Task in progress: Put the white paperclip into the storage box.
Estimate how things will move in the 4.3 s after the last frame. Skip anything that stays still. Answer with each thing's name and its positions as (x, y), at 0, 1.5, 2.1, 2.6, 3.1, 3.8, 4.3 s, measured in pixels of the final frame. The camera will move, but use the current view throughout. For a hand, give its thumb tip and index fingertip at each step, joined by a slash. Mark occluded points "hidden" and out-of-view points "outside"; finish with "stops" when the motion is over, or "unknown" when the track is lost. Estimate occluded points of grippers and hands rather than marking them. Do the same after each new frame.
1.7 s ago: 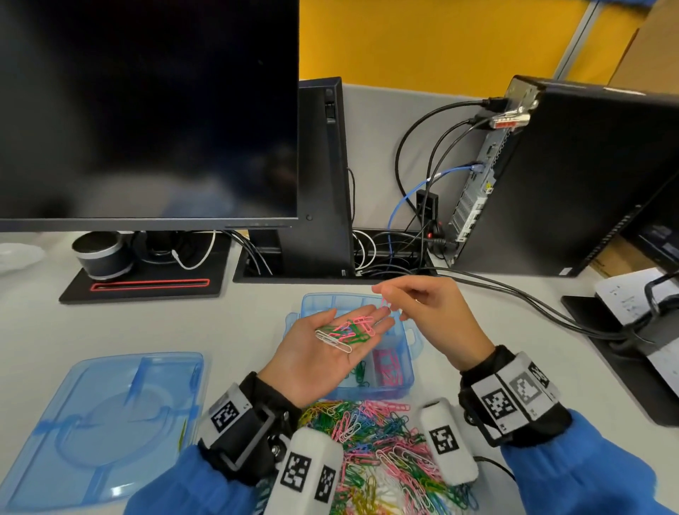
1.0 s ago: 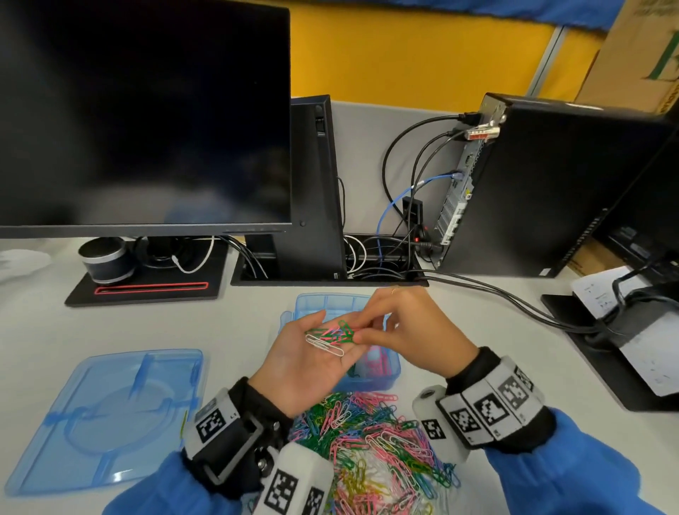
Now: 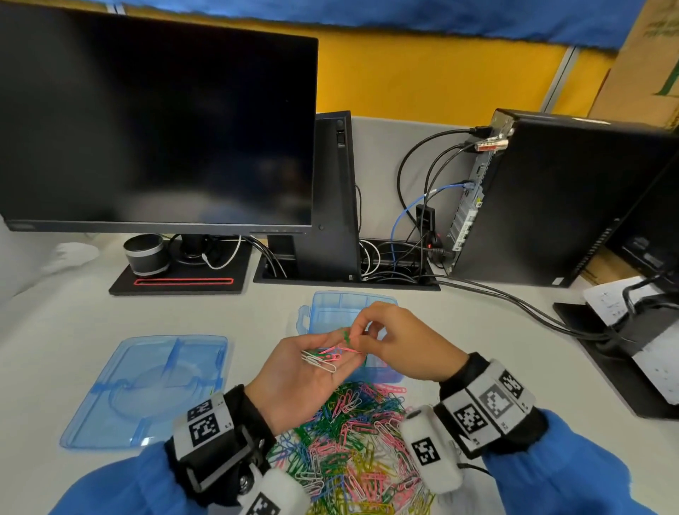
small bunch of paperclips: (324, 357) (315, 353) (318, 359) (320, 363) (320, 362) (320, 367) (300, 356)
pink paperclips: hidden hidden hidden hidden (329, 358) (339, 348) (404, 329)
left hand: (340, 338)/(367, 330) (310, 310)/(359, 333) (315, 316)/(363, 339) (320, 319)/(366, 341) (321, 317)/(368, 337) (336, 340)/(363, 340) (311, 332)/(340, 328)
right hand: (353, 339)/(353, 343) (339, 351)/(337, 345) (344, 359)/(347, 359) (350, 332)/(340, 333) (332, 363)/(329, 355) (346, 341)/(350, 354) (392, 329)/(398, 342)

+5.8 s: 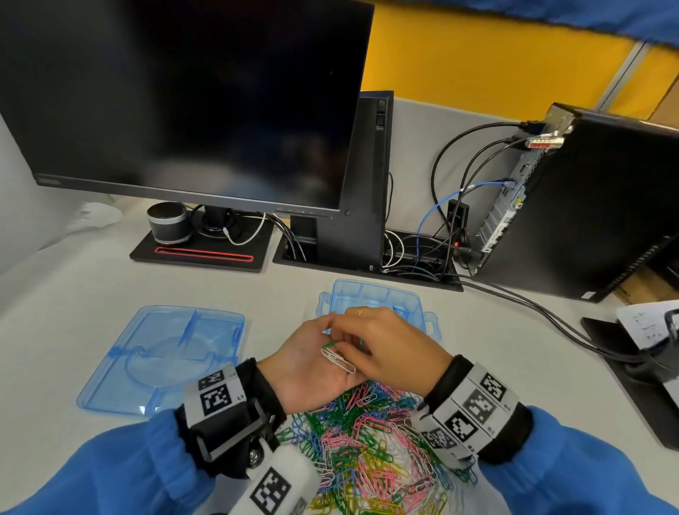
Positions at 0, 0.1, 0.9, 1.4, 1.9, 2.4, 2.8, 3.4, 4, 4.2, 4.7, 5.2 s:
small bunch of paperclips: (337, 358) (337, 357) (303, 325) (303, 322) (320, 309) (328, 310) (378, 278) hidden hidden hidden hidden hidden
green paperclip: (330, 345) (331, 345) (340, 331) (340, 331) (340, 331) (340, 331) (340, 331) (340, 331) (344, 336) (368, 317) (369, 344) hidden
left hand: (347, 318)/(367, 331) (342, 321)/(362, 335) (299, 289)/(325, 297) (308, 305)/(329, 298) (326, 297)/(339, 293) (334, 313)/(349, 289) (329, 276)/(340, 283) (342, 327)/(337, 305) (341, 341)/(330, 321) (362, 320)/(356, 315) (369, 343)/(376, 337) (379, 456)/(388, 445)
right hand: (336, 342)/(335, 342) (334, 344)/(332, 340) (392, 318)/(385, 317) (395, 310)/(390, 306) (392, 289)/(386, 292) (325, 320)/(321, 298) (380, 292)/(384, 280) (385, 293)/(383, 293) (395, 320)/(391, 321) (407, 323)/(404, 324) (432, 431)/(435, 403) (398, 430)/(410, 416)

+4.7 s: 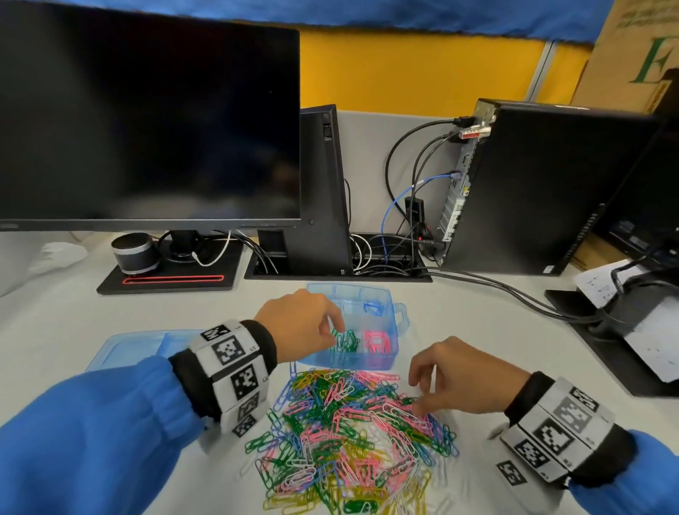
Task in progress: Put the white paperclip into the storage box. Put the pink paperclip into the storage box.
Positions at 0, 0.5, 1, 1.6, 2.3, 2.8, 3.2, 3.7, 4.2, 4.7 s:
handful of mixed-color paperclips: hidden (379, 401) (373, 370) (341, 358) (319, 354) (314, 350) (317, 353) (320, 358) (315, 358) (310, 347)
white paperclip: hidden hidden hidden hidden hidden hidden (322, 344) (337, 329) hidden hidden
white paperclip: hidden hidden hidden hidden hidden hidden hidden hidden (344, 349) (339, 336)
left hand: (337, 334)/(344, 329) (357, 441)/(367, 431) (337, 351)/(346, 361) (341, 340)/(373, 342) (328, 336)/(355, 337) (331, 336)/(354, 336) (328, 334)/(353, 332) (331, 340)/(353, 339) (317, 336)/(348, 339) (315, 328)/(343, 329)
right hand: (407, 410)/(409, 385) (376, 416)/(387, 401) (382, 381)/(387, 373) (339, 356)/(332, 349) (342, 327)/(321, 326) (332, 352)/(333, 352) (332, 342)/(325, 339) (332, 334)/(335, 340) (360, 285)/(354, 284) (339, 342)/(338, 335)

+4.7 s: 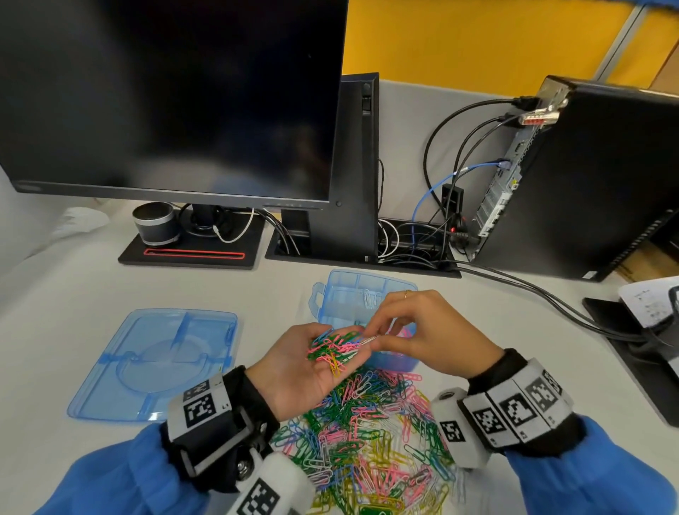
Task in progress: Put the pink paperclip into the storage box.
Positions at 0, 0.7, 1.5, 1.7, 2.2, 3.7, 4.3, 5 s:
white paperclip: hidden hidden hidden hidden (350, 342) (362, 334) (361, 321) hidden
left hand: (341, 329)/(370, 331) (343, 335)/(378, 346) (347, 331)/(377, 332) (343, 330)/(374, 333) (353, 330)/(379, 335) (353, 323)/(378, 323) (354, 322)/(375, 327) (326, 311)/(366, 323)
right hand: (366, 347)/(365, 339) (393, 315)/(390, 318) (350, 353)/(351, 351) (354, 346)/(356, 350) (356, 330)/(361, 331) (373, 325)/(370, 327) (373, 312)/(367, 315) (366, 307)/(354, 305)

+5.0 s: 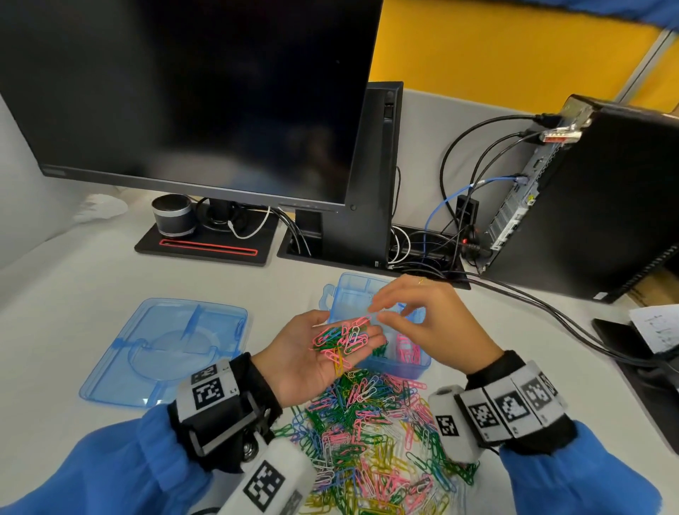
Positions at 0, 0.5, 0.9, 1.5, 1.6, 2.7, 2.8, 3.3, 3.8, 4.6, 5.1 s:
handful of mixed-color paperclips: (343, 341) (345, 350) (347, 352) (344, 348) (344, 345) (338, 355) (336, 353) (343, 349) (333, 345) (343, 346) (345, 346)
white paperclip: hidden (361, 345) (365, 344) (384, 307) (389, 271) hidden hidden hidden hidden hidden hidden
pink paperclip: hidden hidden hidden hidden (357, 345) (351, 355) (350, 351) (408, 348) hidden hidden hidden
yellow paperclips: (338, 364) (344, 372) (345, 375) (338, 370) (337, 368) (346, 374) (344, 372) (342, 373) (343, 368) (363, 350) (368, 352)
left hand: (337, 313)/(376, 327) (352, 322)/(385, 337) (353, 326)/(378, 338) (349, 325)/(381, 335) (347, 322)/(379, 331) (347, 329)/(364, 336) (348, 327)/(369, 336) (348, 328)/(379, 336) (342, 322)/(372, 332) (343, 329)/(377, 334) (346, 327)/(377, 335)
right hand: (378, 312)/(366, 309) (361, 345)/(359, 340) (363, 345)/(364, 342) (382, 298)/(385, 298) (397, 274)/(396, 274) (355, 354)/(349, 351) (356, 350)/(350, 349) (416, 320)/(404, 316) (344, 374)/(347, 366) (415, 326)/(408, 324) (376, 342)/(375, 348)

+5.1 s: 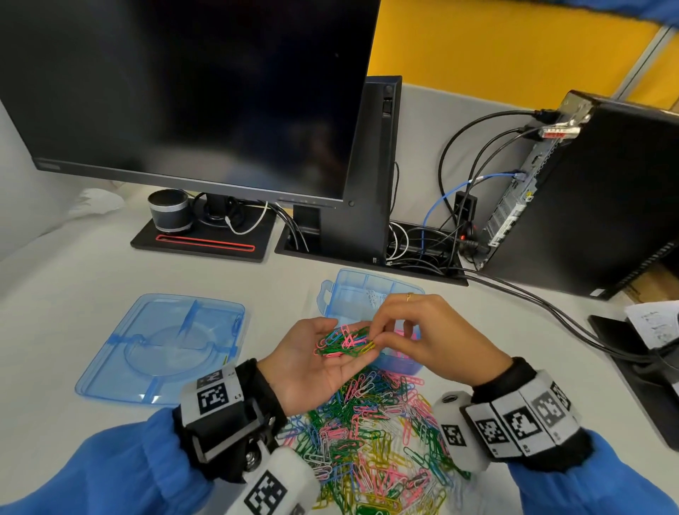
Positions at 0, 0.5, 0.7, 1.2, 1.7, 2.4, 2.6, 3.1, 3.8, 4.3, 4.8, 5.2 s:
handful of mixed-color paperclips: (343, 342) (311, 322) (303, 313) (327, 327) (333, 332) (337, 330) (340, 331) (336, 335) (338, 334) (341, 335) (354, 343) (359, 338)
yellow paperclips: (366, 347) (414, 278) (370, 292) hidden hidden hidden hidden hidden hidden hidden hidden hidden
pink paperclip: hidden hidden hidden (336, 319) (346, 318) (407, 302) hidden hidden hidden hidden hidden hidden
left hand: (344, 323)/(375, 331) (316, 301)/(328, 304) (310, 297)/(321, 293) (339, 310)/(375, 312) (341, 315)/(369, 319) (340, 319)/(368, 317) (342, 316)/(371, 318) (342, 317)/(373, 323) (342, 321)/(374, 321) (347, 296)/(379, 315) (327, 294)/(383, 317) (331, 299)/(380, 320)
right hand: (374, 337)/(373, 344) (429, 277)/(421, 279) (383, 291)/(374, 293) (339, 325)/(347, 318) (348, 324)/(344, 326) (412, 304)/(409, 310) (392, 313)/(386, 307) (375, 321)/(373, 324) (407, 305)/(398, 306) (351, 320)/(348, 320) (335, 343)/(332, 339) (329, 332)/(331, 337)

